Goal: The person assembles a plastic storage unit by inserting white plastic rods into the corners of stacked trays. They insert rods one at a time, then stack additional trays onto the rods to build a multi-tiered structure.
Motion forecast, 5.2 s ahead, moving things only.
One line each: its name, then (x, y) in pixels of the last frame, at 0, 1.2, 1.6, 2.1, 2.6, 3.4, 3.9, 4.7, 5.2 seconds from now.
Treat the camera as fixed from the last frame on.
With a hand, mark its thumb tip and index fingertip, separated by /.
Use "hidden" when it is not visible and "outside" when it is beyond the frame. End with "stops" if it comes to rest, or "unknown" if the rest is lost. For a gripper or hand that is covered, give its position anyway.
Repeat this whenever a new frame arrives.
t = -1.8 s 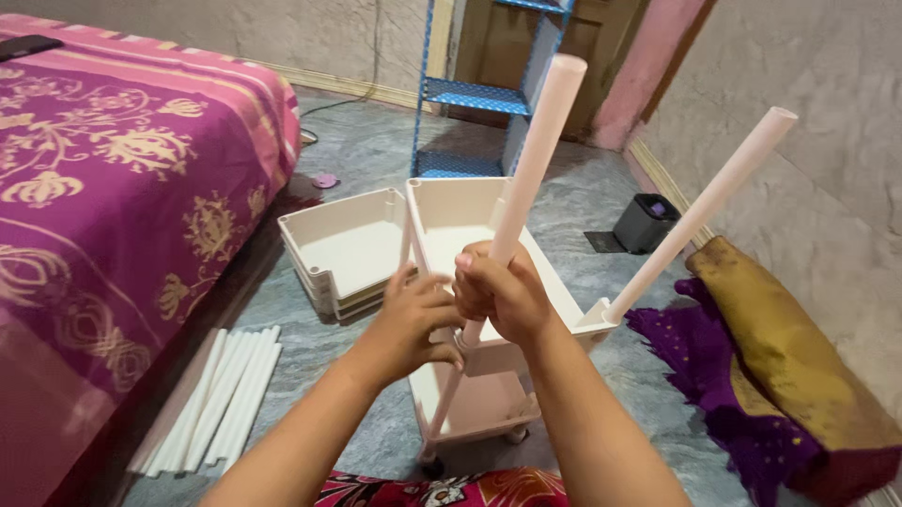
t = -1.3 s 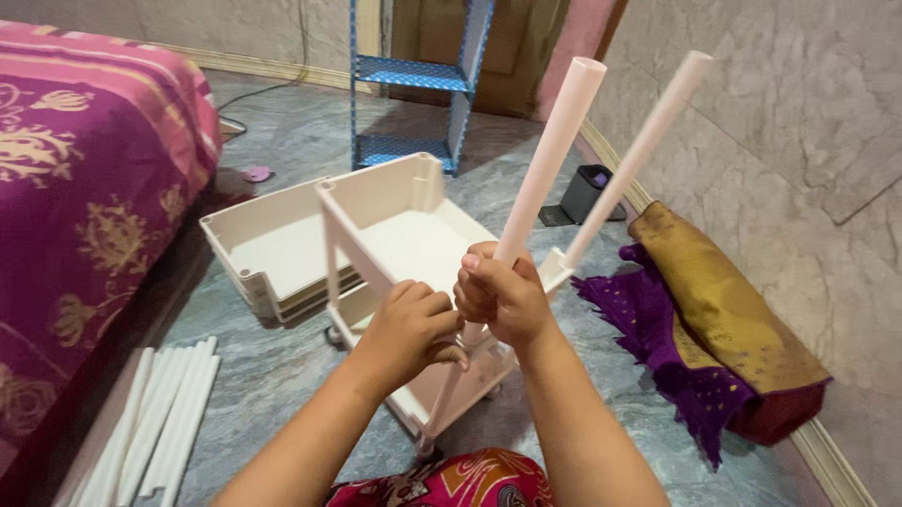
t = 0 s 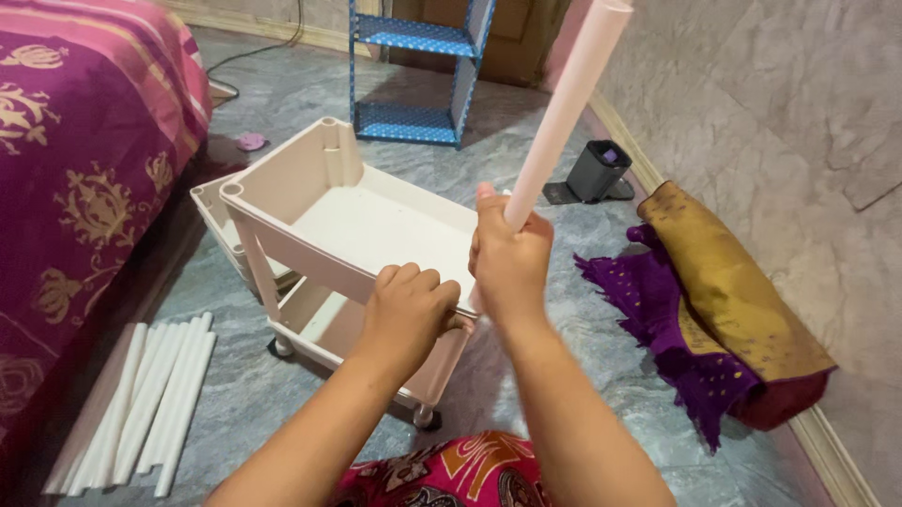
white plastic tiered cart: (374, 268) (366, 282) (371, 271) (374, 264) (375, 264) (382, 272) (383, 278) (395, 289) (409, 297)
white plastic rod: (547, 148) (560, 171) (568, 167) (565, 178) (573, 165) (564, 182) (556, 188) (602, 173) (499, 71)
left hand: (469, 329)/(444, 309) (484, 337)/(459, 312) (482, 324)/(454, 307) (481, 335)/(460, 317) (491, 331)/(455, 314) (486, 325)/(460, 315) (482, 333)/(462, 318) (528, 322)/(499, 306) (387, 268)/(385, 258)
right hand: (489, 193)/(488, 237) (551, 187)/(546, 230) (525, 158)/(533, 206) (557, 228)/(542, 258) (518, 189)/(518, 235) (516, 202)/(508, 233) (518, 239)/(529, 271) (546, 194)/(555, 233) (484, 267)/(505, 255)

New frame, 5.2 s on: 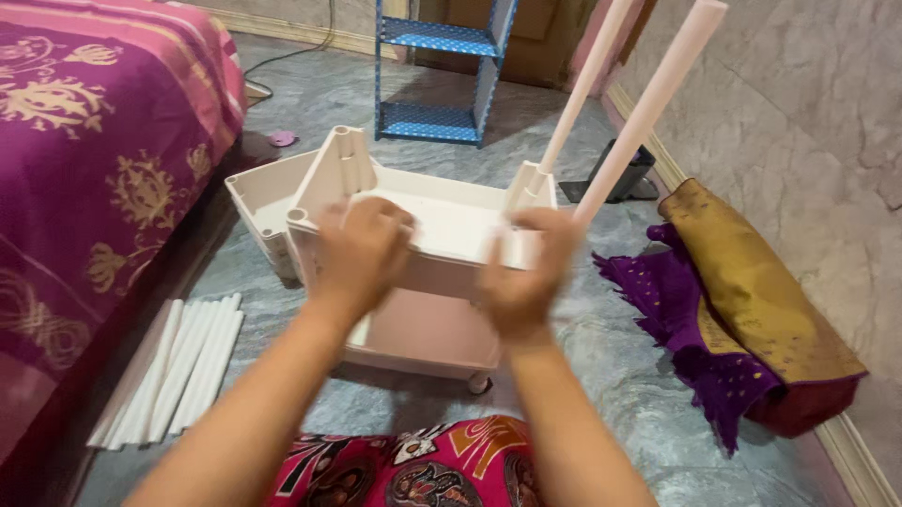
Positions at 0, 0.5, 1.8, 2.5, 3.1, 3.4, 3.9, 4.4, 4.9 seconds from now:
white plastic tiered cart: (430, 261) (427, 248) (383, 240) (394, 237) (414, 237) (414, 237) (438, 234) stops
left hand: (409, 235)/(408, 225) (327, 218)/(322, 224) (380, 267)/(371, 275) (436, 287)/(441, 262) (470, 278)/(483, 251) (469, 280)/(480, 253) (345, 262)/(344, 218) (198, 324)/(189, 280) (186, 379)/(181, 339)
right hand: (502, 232)/(523, 220) (381, 259)/(395, 243) (438, 250)/(432, 232) (479, 229)/(469, 213) (500, 218)/(490, 198) (508, 220)/(498, 200) (393, 219)/(394, 180) (219, 302)/(204, 266) (206, 362)/(194, 337)

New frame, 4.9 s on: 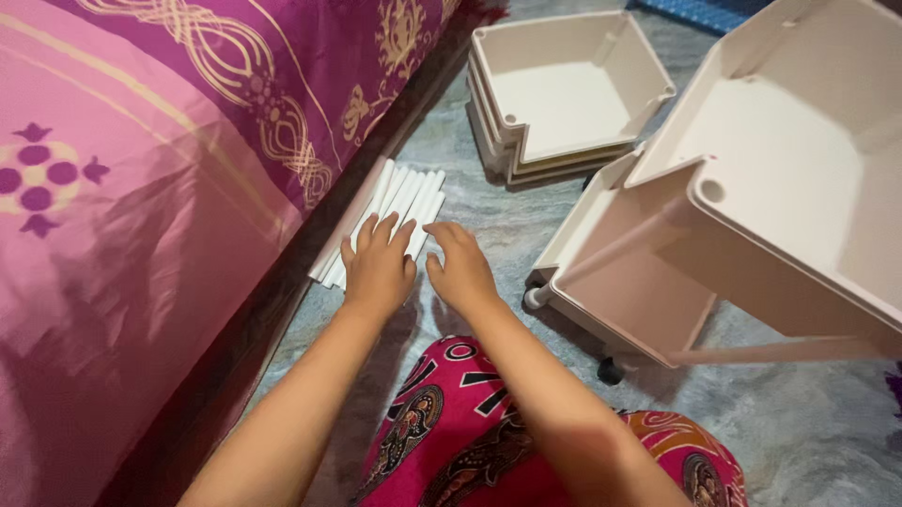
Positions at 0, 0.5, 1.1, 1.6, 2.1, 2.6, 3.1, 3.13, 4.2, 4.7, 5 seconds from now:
white plastic tiered cart: (754, 204) (754, 204) (754, 204) (754, 204) (754, 204) (731, 183) (717, 192) (719, 191) (704, 193) (712, 179) (702, 176)
white plastic rod: (427, 218) (427, 218) (441, 233) (518, 171) outside outside outside outside outside outside outside
left hand: (407, 265)/(412, 223) (401, 287)/(400, 269) (411, 302)/(405, 281) (471, 277)/(463, 248) (737, 288)/(737, 252) (898, 361)/(880, 307) (898, 358)/(831, 316) (897, 357)/(831, 316) (847, 345)/(817, 314) (844, 317)/(832, 308) (839, 317)/(822, 303)
right hand: (432, 258)/(427, 229) (422, 272)/(417, 251) (426, 270)/(445, 251) (477, 195)/(471, 206) (855, 129)/(855, 185) outside outside outside outside outside outside

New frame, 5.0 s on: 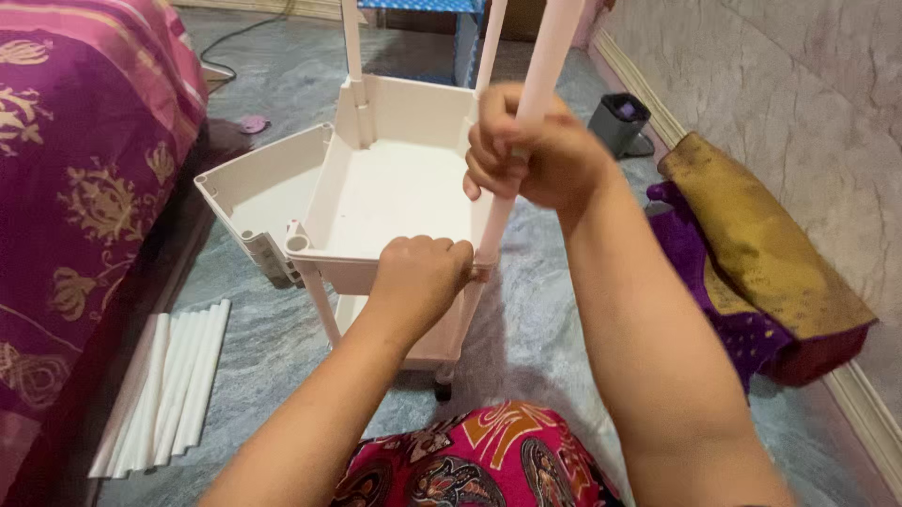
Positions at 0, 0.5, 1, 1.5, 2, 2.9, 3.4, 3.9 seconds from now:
white plastic tiered cart: (397, 211) (408, 211) (409, 208) (407, 207) (409, 218) (405, 209) (413, 200) (410, 201)
white plastic rod: (533, 106) (544, 143) (542, 99) (549, 117) (550, 92) (550, 106) (556, 100) (570, 76)
left hand: (474, 271)/(457, 268) (492, 267)/(464, 258) (488, 266)/(463, 260) (475, 264)/(465, 262) (483, 274)/(461, 269) (486, 267)/(466, 262) (500, 268)/(466, 259) (487, 258)/(465, 256)
right hand: (499, 107)/(518, 146) (535, 68)/(537, 112) (542, 81)/(548, 158) (519, 67)/(524, 127) (530, 105)/(546, 162) (518, 81)/(539, 145) (518, 86)/(545, 142) (537, 58)/(521, 109)

